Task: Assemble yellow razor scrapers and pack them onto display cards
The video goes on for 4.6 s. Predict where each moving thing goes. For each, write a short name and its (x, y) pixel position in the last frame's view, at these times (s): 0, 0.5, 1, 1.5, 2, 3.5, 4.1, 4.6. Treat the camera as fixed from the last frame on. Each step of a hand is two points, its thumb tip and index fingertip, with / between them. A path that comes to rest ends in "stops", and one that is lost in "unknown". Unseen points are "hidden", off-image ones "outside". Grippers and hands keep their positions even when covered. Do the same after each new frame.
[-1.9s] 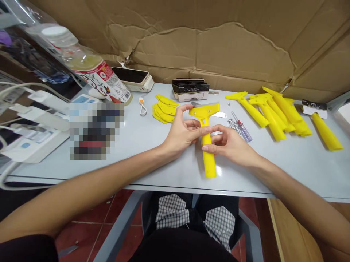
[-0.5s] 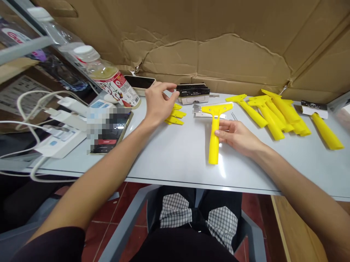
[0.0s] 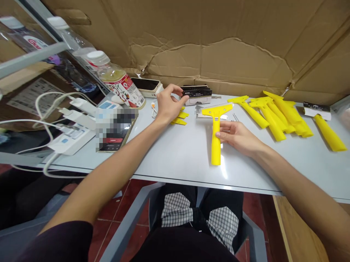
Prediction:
yellow razor scraper: (216, 134) (216, 135) (217, 134) (217, 135) (217, 134) (238, 111) (229, 119) (230, 122)
black and white display card: hidden (195, 88) (194, 90) (191, 86) (185, 61) (222, 129) (223, 133) (222, 135)
left hand: (187, 96)/(183, 94) (188, 92)/(188, 87) (180, 96)/(188, 92) (190, 82)/(182, 79) (176, 44)/(175, 53) (216, 132)/(214, 123) (218, 138)/(213, 119) (218, 142)/(215, 123)
right hand: (213, 137)/(212, 132) (214, 137)/(211, 131) (213, 137)/(210, 130) (214, 138)/(210, 130) (214, 138)/(212, 130) (233, 113)/(235, 109) (225, 124)/(226, 118) (244, 100)/(239, 106)

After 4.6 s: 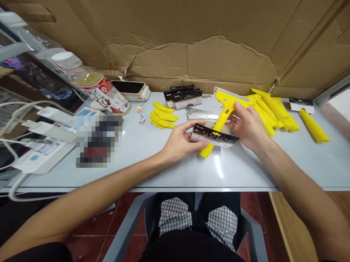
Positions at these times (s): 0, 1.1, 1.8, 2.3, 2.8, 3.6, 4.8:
yellow razor scraper: (220, 122) (203, 140) (206, 145) (208, 148) (209, 158) (207, 150) (208, 149)
black and white display card: (214, 136) (201, 113) (198, 115) (194, 122) (199, 128) (204, 126) (202, 126)
left hand: (210, 144)/(206, 124) (201, 122)/(193, 111) (188, 113)/(181, 108) (189, 122)/(191, 117) (192, 127)/(196, 121) (196, 134)/(203, 131) (187, 154)/(188, 135)
right hand: (232, 100)/(228, 106) (211, 124)/(210, 118) (202, 144)/(215, 106) (208, 147)/(200, 127) (203, 144)/(204, 135) (209, 136)/(208, 125) (218, 153)/(221, 136)

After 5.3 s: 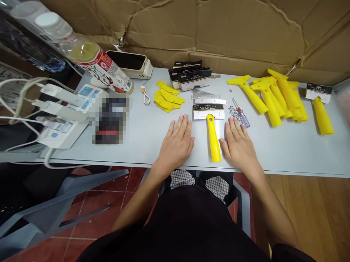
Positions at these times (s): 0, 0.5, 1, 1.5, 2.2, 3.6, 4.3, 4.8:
yellow razor scraper: (213, 135) (213, 135) (212, 134) (237, 157) outside (316, 112) (318, 109) (318, 109)
black and white display card: (208, 111) (208, 111) (208, 111) (226, 143) outside (318, 93) (321, 89) (321, 89)
yellow scraper handle: (270, 103) (270, 103) (270, 103) (270, 103) (270, 103) (270, 103) (269, 106) (251, 116)
right hand: (222, 139)/(225, 122) (231, 133)/(225, 126) (206, 130)/(209, 118) (235, 157)/(225, 144) outside (318, 100)/(317, 98) (267, 104)/(270, 98) unknown

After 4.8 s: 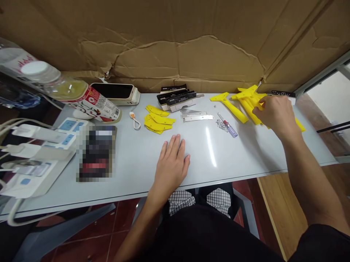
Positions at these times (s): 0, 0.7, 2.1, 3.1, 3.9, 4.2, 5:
yellow scraper handle: (236, 126) (212, 149) (207, 147) (205, 142) (199, 154) stops
left hand: (188, 156)/(185, 141) (190, 159)/(192, 142) (160, 146)/(170, 138) (191, 126)/(194, 126) (198, 133)/(199, 135) (199, 134)/(198, 136) (198, 132)/(199, 133)

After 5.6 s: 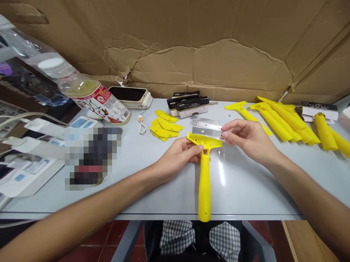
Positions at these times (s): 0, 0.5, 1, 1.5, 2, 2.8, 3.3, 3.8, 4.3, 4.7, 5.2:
yellow scraper handle: (205, 175) (206, 178) (204, 178) (205, 180) (208, 181) (214, 176) (215, 176) (216, 178) (215, 178) (217, 171) (218, 169)
steel razor blade: (207, 132) (204, 136) (203, 138) (204, 139) (206, 141) (209, 139) (207, 139) (205, 140) (205, 142) (209, 135) (210, 135)
left hand: (209, 146)/(210, 149) (209, 148)/(211, 147) (211, 150)/(212, 148) (212, 152)/(213, 149) (200, 136)/(202, 144) (197, 134)/(201, 142) (199, 135)/(201, 137) (198, 139)/(192, 133) (199, 140)/(194, 133) (169, 114)/(168, 112) (168, 127)/(176, 123)
right hand: (218, 136)/(221, 133) (215, 135)/(218, 137) (209, 143)/(215, 142) (209, 145)/(214, 143) (210, 144)/(215, 142) (218, 134)/(217, 133) (215, 138)/(218, 132) (214, 140)/(215, 136) (217, 142)/(217, 133) (220, 137)/(222, 130) (220, 136)/(223, 128)

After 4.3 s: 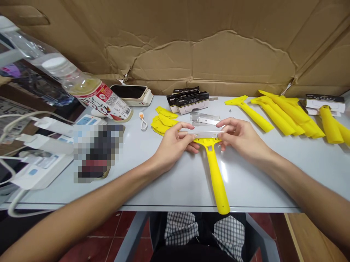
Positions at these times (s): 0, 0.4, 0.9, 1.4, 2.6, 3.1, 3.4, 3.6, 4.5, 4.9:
yellow scraper handle: (215, 172) (217, 165) (218, 164) (218, 163) (217, 164) (217, 167) stops
steel razor blade: (203, 135) (208, 128) (208, 127) (209, 127) (209, 128) (210, 130) (208, 130) (206, 130) stops
yellow plastic clamp plate: hidden hidden (165, 118) (169, 120) (205, 133) (207, 136) stops
left hand: (199, 135)/(194, 129) (168, 110)/(167, 108) (168, 123)/(176, 120) (167, 122)/(175, 119) (202, 132)/(201, 129) (208, 134)/(204, 134) (208, 137)/(204, 132) (206, 136)/(201, 129) (208, 137)/(201, 128) (207, 135)/(200, 127)
right hand: (216, 136)/(217, 128) (219, 132)/(221, 124) (220, 131)/(223, 122) (221, 131)/(223, 123) (219, 132)/(221, 124) (217, 134)/(219, 125) (214, 134)/(220, 128) (217, 126)/(219, 130) (213, 132)/(217, 128) (214, 135)/(219, 125)

